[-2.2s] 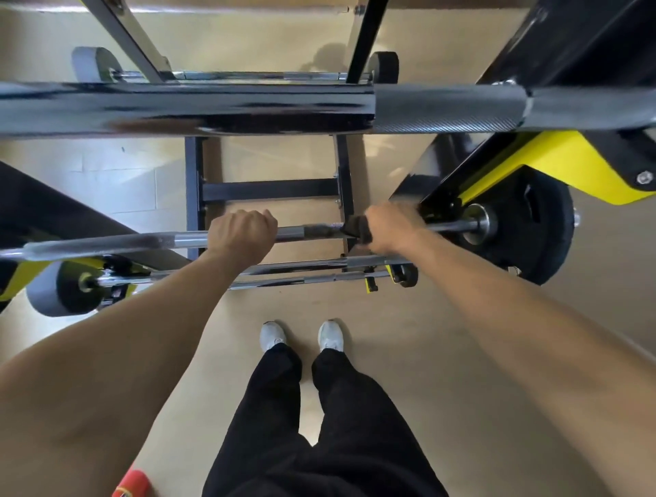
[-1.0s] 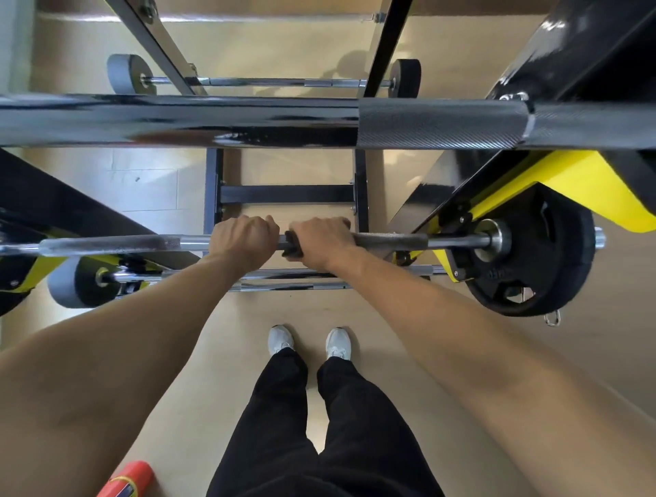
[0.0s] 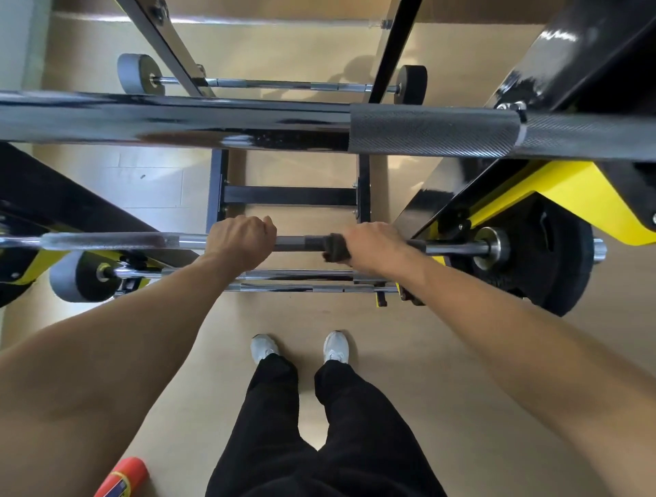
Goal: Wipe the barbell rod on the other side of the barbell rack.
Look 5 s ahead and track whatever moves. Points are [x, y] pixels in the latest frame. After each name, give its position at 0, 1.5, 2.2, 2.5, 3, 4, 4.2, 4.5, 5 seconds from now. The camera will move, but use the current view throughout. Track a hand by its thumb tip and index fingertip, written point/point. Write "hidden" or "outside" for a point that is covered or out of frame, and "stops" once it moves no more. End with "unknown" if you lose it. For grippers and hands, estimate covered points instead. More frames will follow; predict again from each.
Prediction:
dark gray and yellow cleaning cloth: [337, 248] [96, 242] [130, 238] [89, 256] [69, 241] [149, 250] [143, 246] [64, 244] outside
left hand: [266, 217]/[253, 247] [25, 260]/outside [11, 257]/outside [13, 258]/outside [9, 257]/outside [11, 257]/outside [15, 258]/outside [17, 266]/outside outside
right hand: [341, 256]/[347, 243] [55, 250]/[60, 242] [76, 252]/[92, 237] [85, 274]/[82, 235] [63, 253]/[72, 238] [144, 257]/[160, 246] [136, 256]/[151, 243] [57, 262]/[46, 234] outside

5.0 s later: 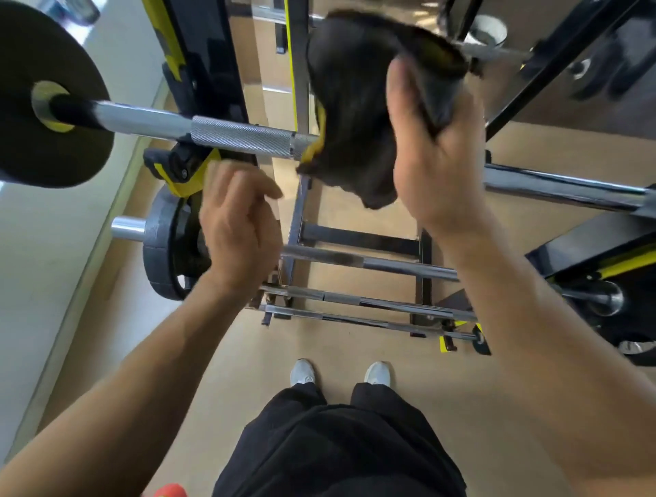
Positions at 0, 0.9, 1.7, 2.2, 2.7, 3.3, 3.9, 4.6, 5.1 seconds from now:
dark gray and yellow cleaning cloth: [369, 108] [304, 158] [327, 173] [330, 170] [201, 147] [225, 147] [291, 170] [648, 299] outside
left hand: [245, 192]/[268, 193] [144, 131]/[159, 85] [96, 73]/[170, 105] [108, 76]/[179, 108] [116, 78]/[176, 101] [122, 85]/[177, 111] [192, 109]/[170, 95] outside [602, 149]/[571, 166]
right hand: [388, 82]/[369, 81] [274, 161]/[335, 155] [293, 176]/[306, 155] [329, 163]/[331, 150] [212, 114]/[203, 126] [242, 131]/[240, 128] [319, 159]/[313, 125] [636, 278]/outside outside

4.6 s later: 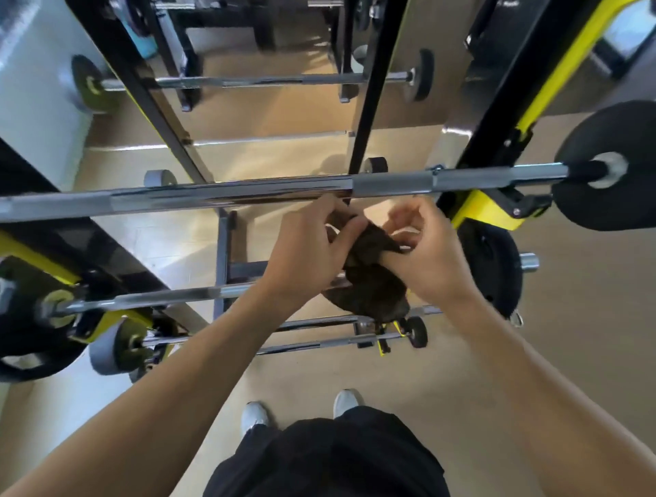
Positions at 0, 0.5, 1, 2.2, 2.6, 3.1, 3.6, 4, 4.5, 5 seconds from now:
dark gray and yellow cleaning cloth: [369, 268] [386, 200] [443, 190] [357, 194] [375, 191] [445, 195] [375, 197] [445, 194] [366, 200] [416, 202]
left hand: [364, 216]/[357, 215] [316, 148]/[307, 167] [319, 139]/[304, 174] [307, 152]/[300, 175] [310, 143]/[304, 174] [313, 140]/[302, 177] [316, 140]/[301, 178] [319, 135]/[304, 173] [326, 131]/[303, 171] [327, 129]/[308, 175]
right hand: [364, 251]/[383, 219] [373, 157]/[376, 125] [408, 204]/[427, 186] [358, 201]/[358, 177] [378, 200]/[375, 185] [439, 199]/[433, 180] [381, 197]/[376, 175] [432, 197]/[433, 176] [345, 195]/[347, 169] [381, 200]/[388, 184]

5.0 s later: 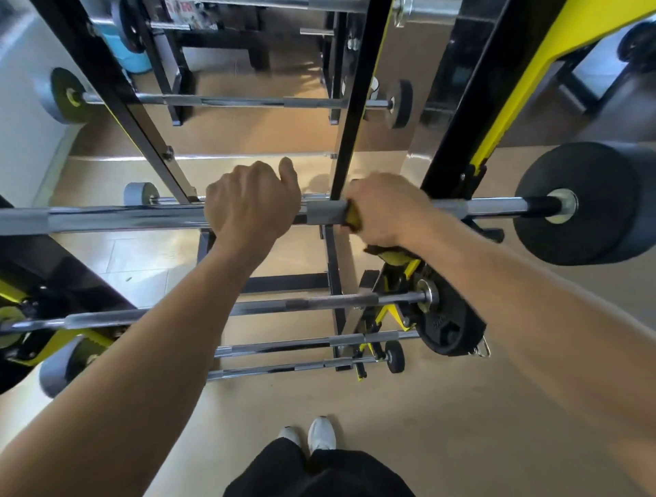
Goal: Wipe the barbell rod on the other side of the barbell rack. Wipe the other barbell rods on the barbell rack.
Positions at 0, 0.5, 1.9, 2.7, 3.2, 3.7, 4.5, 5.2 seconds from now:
dark gray and yellow cleaning cloth: [374, 231] [338, 216] [645, 270] [567, 110] [456, 58] [379, 22] outside outside
left hand: [282, 156]/[265, 199] [251, 154]/[259, 173] [635, 255]/[640, 265] [550, 89]/[551, 108] [449, 55]/[438, 64] [367, 7]/[363, 13] [310, 19]/[307, 29] outside
right hand: [339, 227]/[346, 212] [331, 244]/[322, 210] outside/[647, 264] [572, 93]/[564, 90] [475, 55]/[467, 58] [387, 26]/[380, 28] outside outside

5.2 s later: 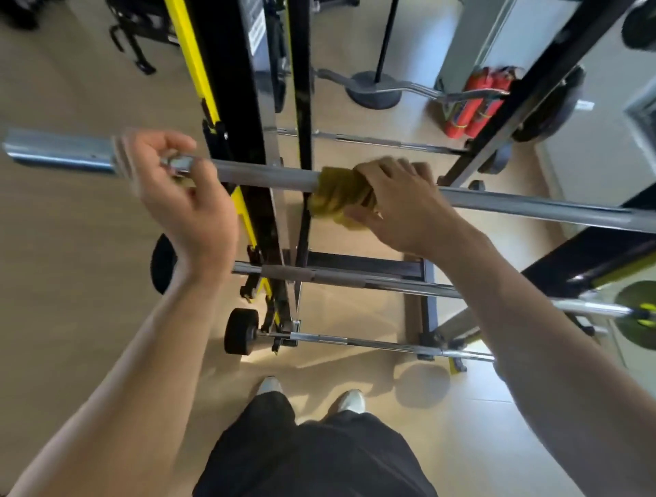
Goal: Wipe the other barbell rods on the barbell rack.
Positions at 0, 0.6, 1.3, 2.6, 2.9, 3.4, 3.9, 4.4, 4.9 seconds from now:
dark gray and yellow cleaning cloth: [341, 197] [243, 196] [250, 194] [239, 197] [306, 204] [293, 196] [233, 191] [363, 252] outside
left hand: [195, 163]/[182, 148] [149, 123]/[171, 146] [148, 126]/[170, 141] [146, 130]/[167, 141] [147, 129]/[169, 140] [150, 130]/[169, 144] [148, 127]/[168, 141] [362, 161]/[369, 154] [601, 176]/[558, 195]
right hand: [342, 204]/[354, 168] [236, 178]/[244, 159] [247, 181]/[257, 162] [224, 172]/[241, 161] [297, 185]/[315, 176] [283, 185]/[296, 172] [228, 173]/[238, 155] [381, 226]/[372, 213] outside

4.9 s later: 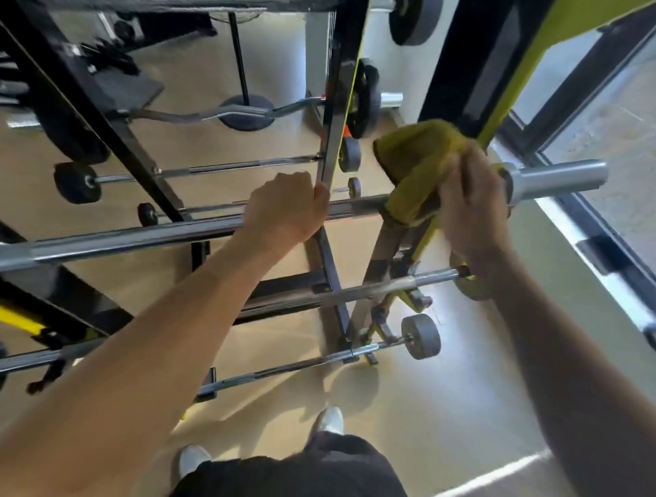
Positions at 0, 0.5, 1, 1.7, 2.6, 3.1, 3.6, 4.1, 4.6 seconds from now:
dark gray and yellow cleaning cloth: [420, 167] [396, 221] [334, 231] [333, 230] [397, 212] [341, 222] [365, 206] [407, 240] [400, 276]
left hand: [321, 175]/[305, 200] [319, 181]/[295, 212] [315, 179]/[296, 208] [317, 178]/[298, 209] [317, 180]/[295, 215] [321, 179]/[297, 208] [322, 178]/[299, 211] [312, 176]/[305, 187] [298, 305]/[290, 298]
right hand: [438, 155]/[433, 166] [381, 215]/[381, 196] [326, 225]/[329, 206] [332, 225]/[331, 202] [404, 224]/[391, 186] [340, 226]/[337, 192] [369, 213]/[369, 189] [407, 265]/[412, 235] [402, 288]/[397, 276]

